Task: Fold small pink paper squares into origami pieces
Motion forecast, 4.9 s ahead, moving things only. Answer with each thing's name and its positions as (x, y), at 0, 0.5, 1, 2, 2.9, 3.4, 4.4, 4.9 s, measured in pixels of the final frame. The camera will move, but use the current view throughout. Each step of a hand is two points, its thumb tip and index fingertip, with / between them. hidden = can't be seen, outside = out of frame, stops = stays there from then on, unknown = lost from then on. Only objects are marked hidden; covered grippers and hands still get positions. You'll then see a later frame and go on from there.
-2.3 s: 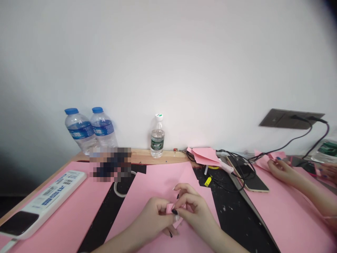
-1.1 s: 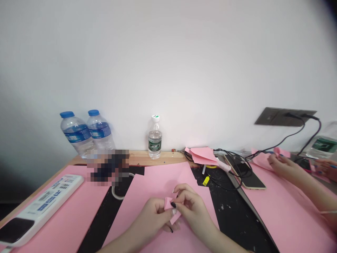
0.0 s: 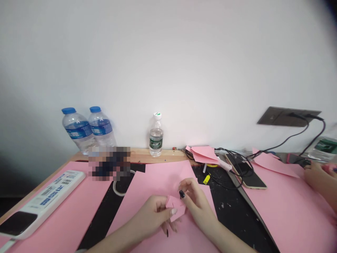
small folded pink origami paper: (176, 208) (175, 215) (169, 196) (169, 195) (171, 204) (173, 210) (174, 211) (174, 212)
left hand: (181, 209)/(181, 218) (181, 217)/(180, 231) (166, 186)/(172, 194) (174, 197)/(165, 202) (180, 208)/(179, 210) (180, 208)/(176, 220) (178, 214)/(178, 220) (177, 216)/(178, 221)
right hand: (181, 191)/(179, 193) (173, 204)/(184, 218) (181, 197)/(176, 201) (182, 196)/(177, 194) (175, 202)/(173, 204) (176, 202)/(174, 212) (174, 200)/(178, 199) (173, 204)/(182, 214)

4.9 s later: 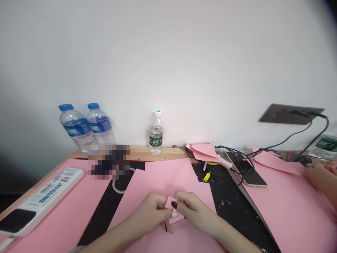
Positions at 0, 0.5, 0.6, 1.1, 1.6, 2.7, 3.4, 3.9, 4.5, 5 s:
small folded pink origami paper: (174, 210) (174, 211) (173, 204) (170, 191) (170, 189) (174, 190) (173, 191) (174, 192) (174, 201) (173, 195)
left hand: (176, 214)/(177, 219) (177, 215)/(179, 221) (175, 204)/(176, 213) (172, 194)/(174, 201) (171, 193)/(177, 186) (168, 185)/(171, 199) (171, 189)/(175, 191) (175, 195)/(173, 193) (178, 201)/(174, 202) (172, 195)/(172, 196)
right hand: (173, 201)/(182, 212) (173, 202)/(182, 213) (178, 191)/(181, 201) (179, 193)/(180, 193) (182, 191)/(180, 188) (178, 189)/(181, 193) (177, 190)/(180, 195) (175, 192)/(177, 196) (173, 201)/(174, 203) (175, 191)/(174, 199)

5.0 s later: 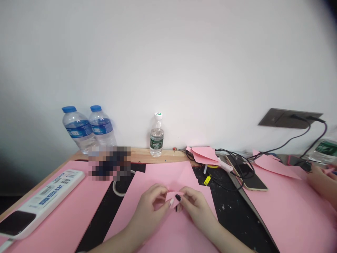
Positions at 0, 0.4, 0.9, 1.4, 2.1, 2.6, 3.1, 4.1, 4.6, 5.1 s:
small folded pink origami paper: (174, 198) (174, 200) (174, 205) (172, 199) (173, 199) (172, 196) (174, 199) (171, 206) (169, 200) (177, 213)
left hand: (172, 198)/(172, 199) (174, 202)/(172, 198) (175, 204)/(171, 210) (175, 200)/(171, 205) (175, 201)/(177, 203) (174, 198)/(179, 194) (173, 201)/(178, 199) (172, 194)/(177, 203) (175, 197)/(176, 198) (181, 216)/(177, 207)
right hand: (176, 194)/(175, 203) (175, 199)/(176, 207) (173, 199)/(184, 207) (178, 197)/(181, 196) (178, 195)/(183, 194) (179, 197)/(184, 193) (179, 201)/(179, 202) (181, 203)/(171, 199) (183, 205)/(171, 196) (178, 200)/(189, 214)

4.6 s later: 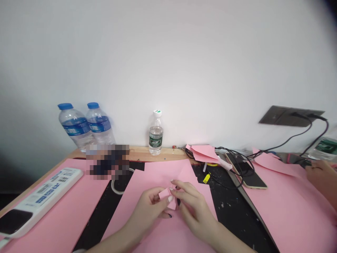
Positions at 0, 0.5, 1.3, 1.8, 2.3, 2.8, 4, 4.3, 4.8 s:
small folded pink origami paper: (168, 198) (176, 211) (172, 208) (175, 210) (175, 210) (175, 210) (173, 198) (172, 197) (173, 200)
left hand: (174, 195)/(175, 196) (180, 214)/(176, 205) (177, 209)/(174, 213) (178, 217)/(178, 224) (179, 216)/(181, 221) (178, 202)/(181, 215) (174, 197)/(174, 205) (173, 194)/(172, 204) (175, 203)/(172, 208)
right hand: (182, 203)/(170, 194) (177, 198)/(188, 212) (179, 199)/(170, 194) (172, 207)/(175, 204) (173, 204)/(176, 210) (181, 200)/(170, 203) (176, 198)/(180, 201) (173, 198)/(179, 202) (171, 209)/(181, 206)

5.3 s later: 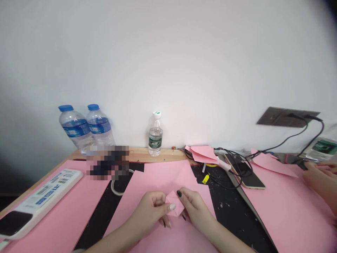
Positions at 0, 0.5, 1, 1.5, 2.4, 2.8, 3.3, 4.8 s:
small folded pink origami paper: (174, 204) (172, 195) (173, 206) (172, 205) (176, 217) (167, 195) (172, 195) (165, 196)
left hand: (176, 203)/(168, 211) (176, 198)/(174, 198) (180, 207)/(178, 217) (178, 202)/(177, 213) (181, 220)/(176, 227) (171, 195)/(167, 206) (169, 218)/(173, 213) (172, 190)/(172, 201)
right hand: (179, 189)/(181, 205) (177, 197)/(175, 196) (173, 200)/(176, 209) (182, 198)/(169, 202) (172, 206)/(186, 218) (185, 185)/(185, 193) unknown

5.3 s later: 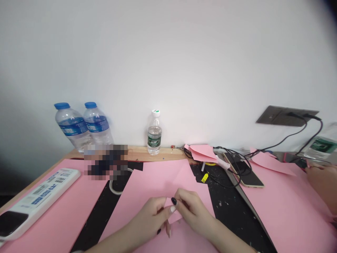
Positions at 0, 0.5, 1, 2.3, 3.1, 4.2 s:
small folded pink origami paper: (173, 210) (172, 210) (171, 211) (171, 210) (171, 206) (168, 197)
left hand: (178, 205)/(173, 219) (182, 220)/(175, 220) (179, 215)/(170, 226) (177, 209)/(174, 222) (176, 203)/(167, 222) (175, 196)/(177, 205)
right hand: (175, 200)/(181, 210) (175, 201)/(182, 212) (174, 201)/(174, 207) (181, 200)/(170, 202) (179, 190)/(180, 202) (177, 201)/(166, 194)

